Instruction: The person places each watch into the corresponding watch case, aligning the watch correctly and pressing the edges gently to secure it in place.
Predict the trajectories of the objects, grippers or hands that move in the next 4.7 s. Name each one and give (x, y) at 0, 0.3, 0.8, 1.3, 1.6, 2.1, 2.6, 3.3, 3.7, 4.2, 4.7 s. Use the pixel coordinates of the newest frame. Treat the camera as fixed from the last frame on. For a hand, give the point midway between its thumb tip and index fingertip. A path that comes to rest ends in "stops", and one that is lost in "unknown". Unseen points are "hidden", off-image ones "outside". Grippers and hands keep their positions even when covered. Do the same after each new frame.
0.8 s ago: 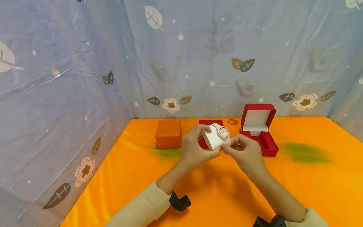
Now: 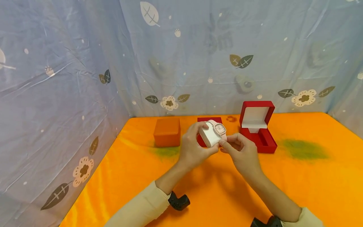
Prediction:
pink watch on white cushion: (213, 133) (213, 133) (216, 139) (215, 137) (216, 136) (217, 138) (217, 142) (223, 133) (223, 136) (218, 136) (219, 136)
left hand: (215, 136) (214, 136) (215, 138) (216, 135) (218, 131) (219, 136) (221, 142) (215, 132) (215, 135) stops
right hand: (222, 142) (222, 133) (224, 138) (223, 137) (224, 135) (224, 140) (222, 144) (228, 132) (229, 136) (220, 139) (223, 137)

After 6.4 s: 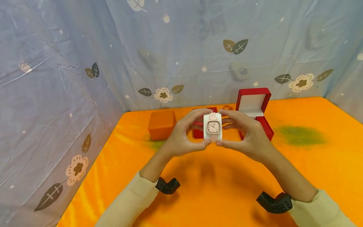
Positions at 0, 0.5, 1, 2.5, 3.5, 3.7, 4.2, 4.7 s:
pink watch on white cushion: (213, 127) (213, 129) (218, 128) (258, 119) (256, 124) stops
left hand: (212, 128) (216, 130) (217, 130) (259, 119) (257, 125) (256, 124) (246, 90) (247, 94)
right hand: (220, 129) (219, 123) (224, 122) (266, 110) (262, 122) (262, 123) (275, 125) (275, 129)

